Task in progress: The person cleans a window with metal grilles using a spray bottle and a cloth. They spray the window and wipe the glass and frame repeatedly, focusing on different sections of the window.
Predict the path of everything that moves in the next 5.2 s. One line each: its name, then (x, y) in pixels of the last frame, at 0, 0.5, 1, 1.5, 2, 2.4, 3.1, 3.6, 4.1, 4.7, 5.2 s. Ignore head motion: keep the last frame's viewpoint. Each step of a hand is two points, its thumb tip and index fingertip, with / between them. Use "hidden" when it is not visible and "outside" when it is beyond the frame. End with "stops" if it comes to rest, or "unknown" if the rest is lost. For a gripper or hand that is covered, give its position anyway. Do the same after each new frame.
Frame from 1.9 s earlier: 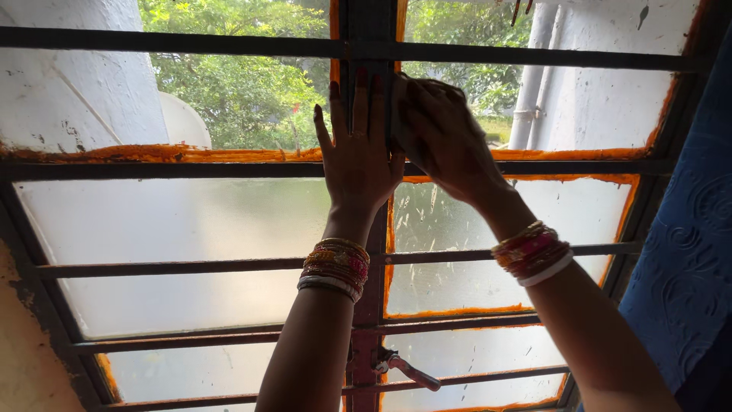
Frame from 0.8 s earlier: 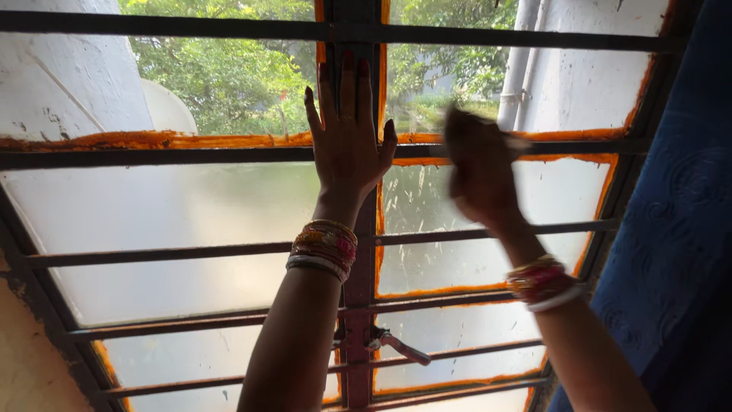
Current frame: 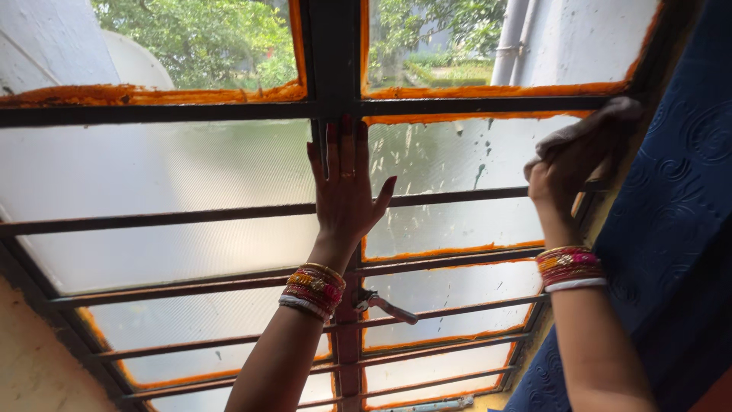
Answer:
grey cleaning cloth: (586, 133) (422, 150) (455, 180) (597, 196) (448, 226) (402, 253) (584, 212) (442, 130) (545, 145) (456, 216) (521, 228)
left hand: (396, 175)/(358, 126) (390, 177)/(355, 128) (401, 179)/(383, 134) (400, 178)/(389, 135) (400, 176)/(388, 134) (398, 175)/(386, 134) (399, 180)/(389, 139) (396, 186)/(384, 137) (400, 182)/(389, 141) (411, 198)/(389, 145) (395, 306)/(379, 268)
right hand: (547, 143)/(605, 112) (392, 182)/(395, 147) (439, 200)/(442, 187) (588, 210)/(610, 197) (425, 248)/(444, 225) (407, 271)/(397, 256) (587, 220)/(589, 205) (398, 183)/(408, 141) (499, 181)/(516, 144) (452, 226)/(444, 213) (488, 242)/(505, 218)

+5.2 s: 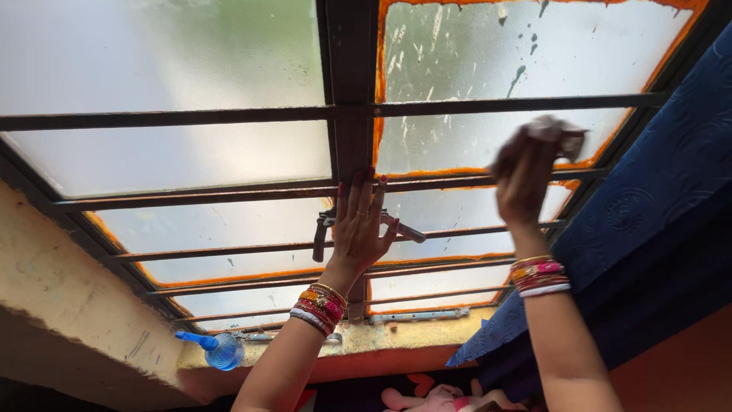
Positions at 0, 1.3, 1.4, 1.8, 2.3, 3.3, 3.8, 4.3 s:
grey cleaning cloth: (544, 141) (507, 172) (538, 174) (555, 193) (408, 206) (521, 216) (380, 241) (436, 231)
left hand: (399, 219)/(384, 180) (383, 214)/(379, 185) (383, 213)/(379, 185) (390, 215)/(378, 184) (388, 219)/(377, 183) (394, 224)/(379, 191) (369, 268)/(345, 243) (384, 278)/(379, 245)
right hand: (505, 157)/(528, 129) (483, 188)/(491, 172) (515, 188)/(529, 169) (512, 192)/(557, 191) (381, 227)/(387, 211) (501, 226)/(522, 211) (376, 265)/(362, 249) (434, 247)/(429, 231)

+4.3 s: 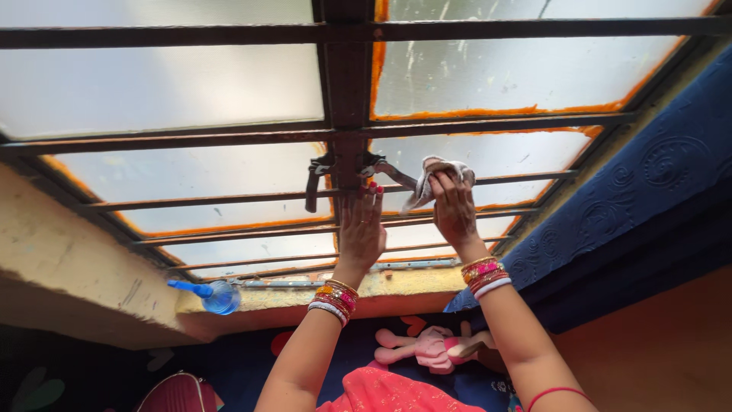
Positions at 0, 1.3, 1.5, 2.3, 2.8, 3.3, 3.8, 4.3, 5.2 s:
grey cleaning cloth: (439, 177) (398, 202) (438, 206) (436, 230) (445, 233) (473, 234) (401, 238) (312, 94) (210, 23)
left hand: (381, 224)/(378, 190) (381, 221)/(379, 189) (384, 225)/(381, 193) (374, 254)/(379, 223) (369, 253)/(379, 222) (370, 257)/(383, 226) (358, 241)/(369, 225) (132, 7)/outside outside
right hand: (436, 195)/(433, 177) (382, 223)/(377, 206) (440, 222)/(428, 207) (433, 228)/(446, 220) (452, 222)/(454, 222) (480, 225)/(466, 227) (405, 234)/(405, 230) (327, 80)/(311, 47) (300, 71)/(284, 17)

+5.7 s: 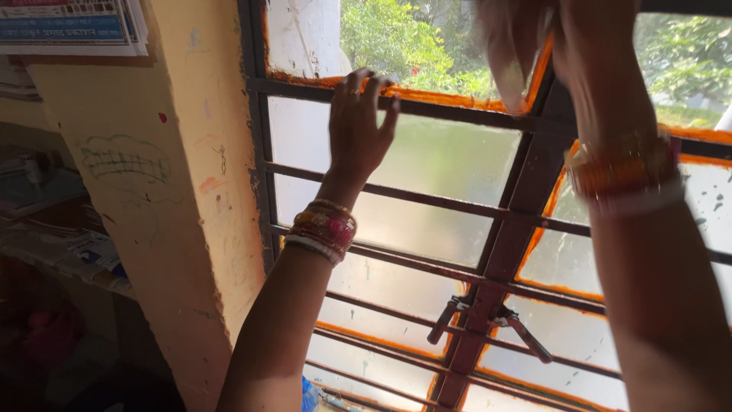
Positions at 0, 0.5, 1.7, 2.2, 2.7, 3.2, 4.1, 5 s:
grey cleaning cloth: (515, 46) hidden outside (502, 31) (380, 20) (274, 26) (503, 42) (396, 146)
left hand: (396, 98)/(386, 84) (375, 124)/(360, 83) (377, 112)/(357, 88) (374, 126)/(357, 91) (353, 142)/(339, 89) (344, 150)/(327, 98) (423, 139)/(392, 85) (359, 208)/(325, 166)

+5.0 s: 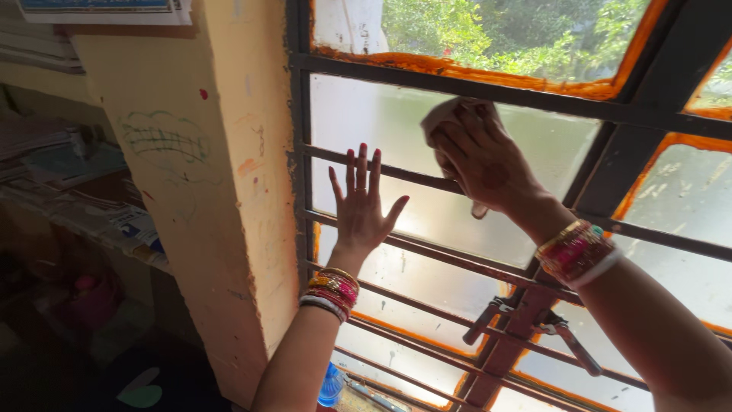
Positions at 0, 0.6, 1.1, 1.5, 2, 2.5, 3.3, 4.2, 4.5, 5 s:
grey cleaning cloth: (457, 132) (325, 106) (391, 125) (521, 141) (499, 178) (372, 162) (367, 184) (470, 247) (403, 220) (341, 182)
left hand: (409, 196)/(377, 150) (362, 198)/(318, 164) (386, 200)/(350, 153) (367, 197)/(365, 156) (361, 203)/(361, 157) (368, 240)/(338, 206) (380, 265)/(339, 232) (401, 261)/(369, 229) (369, 256)/(335, 232) (335, 238)/(302, 217)
right hand: (445, 170)/(436, 134) (319, 135)/(302, 112) (383, 158)/(369, 129) (504, 189)/(491, 140) (485, 208)/(480, 177) (358, 174)/(345, 156) (362, 218)/(340, 188) (435, 302)/(433, 248) (379, 276)/(368, 227) (319, 218)/(306, 186)

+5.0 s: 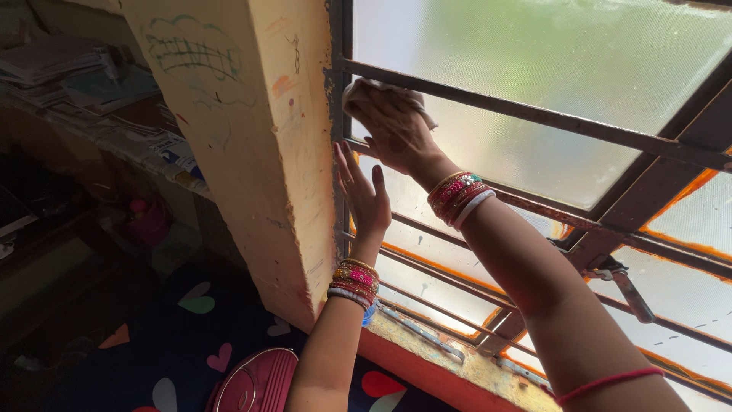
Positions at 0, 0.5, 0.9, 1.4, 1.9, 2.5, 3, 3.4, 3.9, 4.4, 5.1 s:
grey cleaning cloth: (387, 103) (494, 127) (604, 161) (590, 107) (433, 85) (400, 150) (506, 183) (535, 216) (444, 195) (379, 194) (460, 235)
left hand: (379, 167)/(343, 143) (451, 164)/(413, 124) (536, 161)/(508, 107) (514, 157)/(491, 103) (406, 157)/(375, 121) (415, 185)/(384, 152) (529, 239)/(501, 185) (550, 275)/(532, 223) (435, 232)/(408, 202) (373, 209)/(344, 185) (485, 265)/(462, 227)
right hand: (361, 145)/(347, 108) (477, 157)/(459, 116) (571, 184)/(568, 152) (566, 142)/(578, 96) (403, 95)/(392, 65) (401, 183)/(385, 151) (503, 215)/(498, 184) (525, 244)/(530, 226) (416, 218)/(415, 187) (359, 217)/(348, 188) (453, 256)/(454, 230)

